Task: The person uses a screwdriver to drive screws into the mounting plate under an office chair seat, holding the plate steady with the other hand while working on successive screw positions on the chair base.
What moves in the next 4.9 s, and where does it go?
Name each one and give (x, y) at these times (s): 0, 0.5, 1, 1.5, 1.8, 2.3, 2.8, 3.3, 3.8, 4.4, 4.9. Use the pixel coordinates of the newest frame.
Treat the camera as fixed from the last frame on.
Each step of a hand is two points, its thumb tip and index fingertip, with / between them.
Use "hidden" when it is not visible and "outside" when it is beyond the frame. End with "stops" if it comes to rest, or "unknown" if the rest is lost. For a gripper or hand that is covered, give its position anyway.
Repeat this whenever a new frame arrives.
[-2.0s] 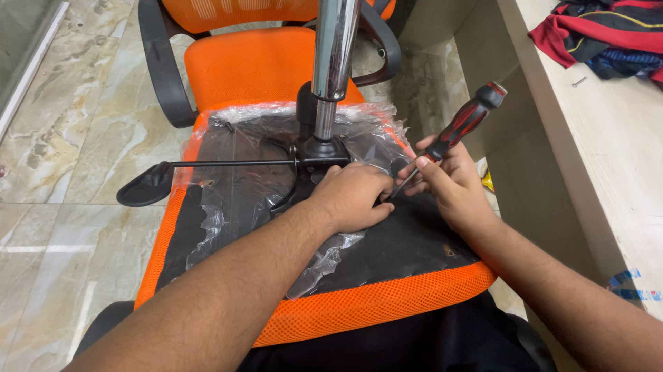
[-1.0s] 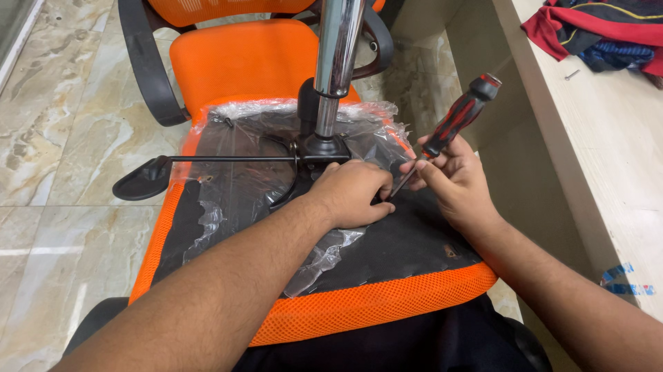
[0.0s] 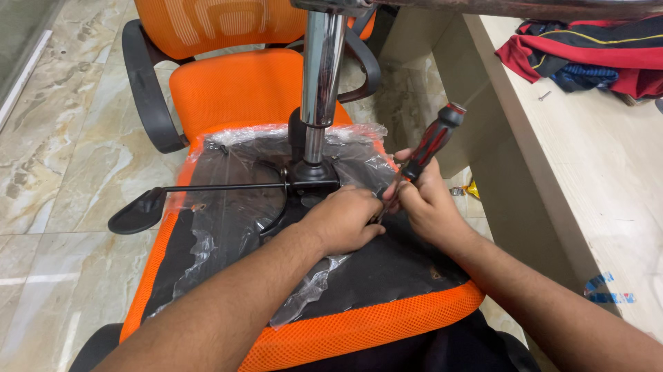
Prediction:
red and black screwdriver: (421, 158) (406, 155) (415, 158) (418, 159) (413, 159) (416, 159) (412, 156) (413, 156) (415, 155) (418, 158) (420, 158)
right hand: (404, 183)/(402, 156) (390, 181)/(395, 161) (409, 176)/(399, 161) (394, 174)/(404, 161) (392, 180)/(394, 156) (414, 173)/(410, 147) (415, 170)/(411, 149) (414, 165)/(412, 145) (413, 163)/(412, 147) (427, 159)/(414, 146) (425, 154)/(422, 150)

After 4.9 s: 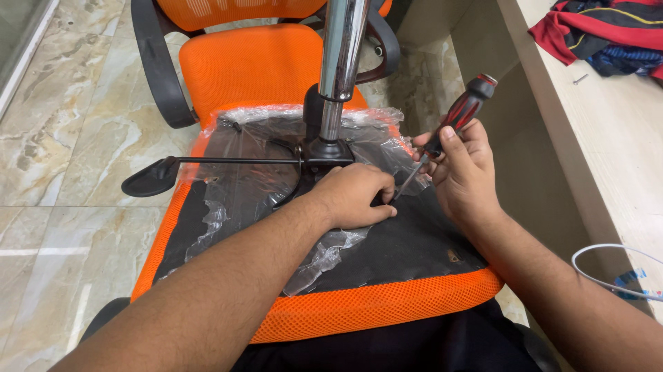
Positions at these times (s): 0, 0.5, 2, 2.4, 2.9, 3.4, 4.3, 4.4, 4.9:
red and black screwdriver: (443, 134) (441, 132) (418, 121) (416, 122) (421, 122) (426, 123) (417, 121) (427, 123) (422, 122)
right hand: (450, 130)/(447, 125) (460, 130)/(453, 116) (439, 104)/(425, 99) (423, 117)/(411, 107) (431, 115)/(422, 113) (447, 108)/(421, 112) (441, 110)/(422, 113) (450, 107)/(421, 113) (436, 112)/(409, 110)

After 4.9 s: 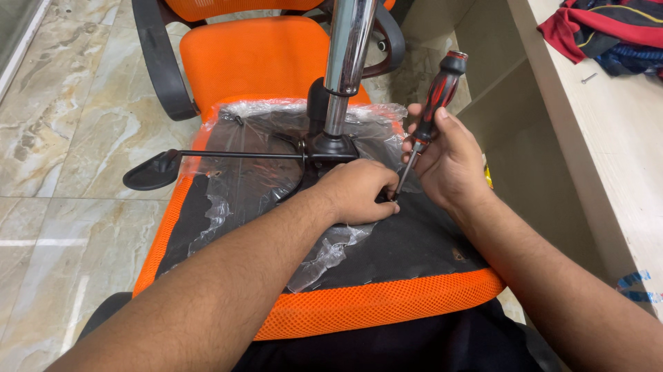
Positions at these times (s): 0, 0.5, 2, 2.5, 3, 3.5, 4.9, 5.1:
left hand: (396, 211)/(384, 199) (396, 211)/(385, 199) (395, 211)/(385, 197) (394, 209)/(384, 197) (395, 212)/(386, 197) (389, 210)/(387, 197) (349, 148)/(311, 125) (352, 145)/(307, 135)
right hand: (445, 110)/(416, 107) (448, 107)/(422, 107) (460, 103)/(420, 109) (454, 106)/(417, 105) (447, 111)/(421, 106) stops

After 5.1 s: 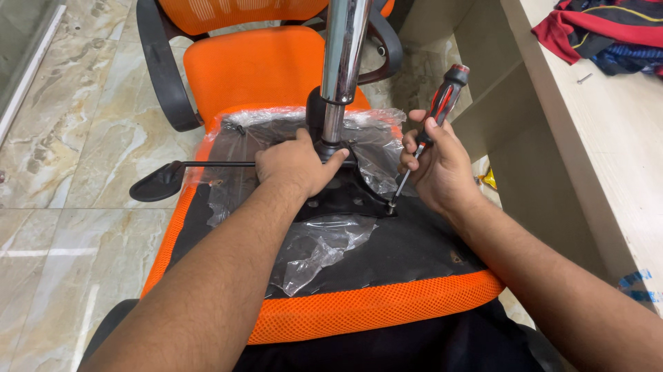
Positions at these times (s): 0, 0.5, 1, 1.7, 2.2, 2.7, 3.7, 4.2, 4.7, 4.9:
left hand: (345, 155)/(301, 146) (347, 160)/(303, 149) (347, 167)/(301, 150) (394, 180)/(393, 178) (371, 172)/(390, 161) (372, 171)/(398, 151) (346, 104)/(373, 137) (392, 221)/(397, 199) (394, 215)/(392, 205) (393, 216)/(392, 203)
right hand: (433, 121)/(416, 116) (423, 121)/(407, 119) (434, 114)/(414, 118) (443, 115)/(421, 130) (440, 117)/(416, 126) (434, 117)/(402, 119) (442, 113)/(420, 121) (446, 112)/(420, 117) (444, 111)/(424, 123) (439, 114)/(416, 118)

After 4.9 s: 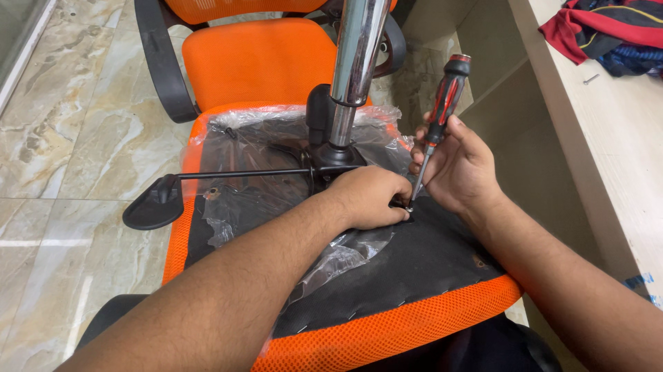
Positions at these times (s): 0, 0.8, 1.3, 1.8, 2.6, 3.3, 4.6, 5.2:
right hand: (457, 117)/(432, 119) (435, 123)/(433, 110) (442, 115)/(420, 115) (440, 120)/(427, 111) (437, 120)/(423, 111) (445, 120)/(423, 110) (452, 114)/(430, 114) (453, 114)/(429, 114)

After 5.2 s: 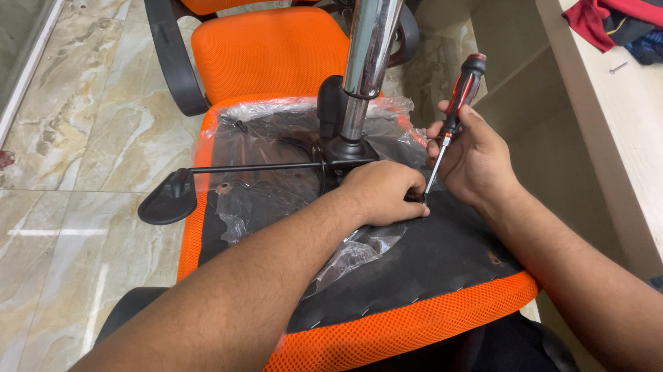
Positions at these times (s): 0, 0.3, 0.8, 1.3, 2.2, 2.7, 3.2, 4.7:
left hand: (426, 215)/(418, 200) (425, 216)/(417, 201) (424, 217)/(418, 199) (426, 217)/(417, 203) (424, 216)/(408, 206) (421, 213)/(415, 203) (423, 213)/(414, 202) (423, 213)/(429, 187)
right hand: (469, 106)/(443, 107) (467, 105)/(444, 106) (451, 117)/(440, 105) (457, 118)/(443, 102) (484, 104)/(458, 90) (481, 105)/(458, 84) (470, 111)/(459, 84) (463, 112)/(453, 101)

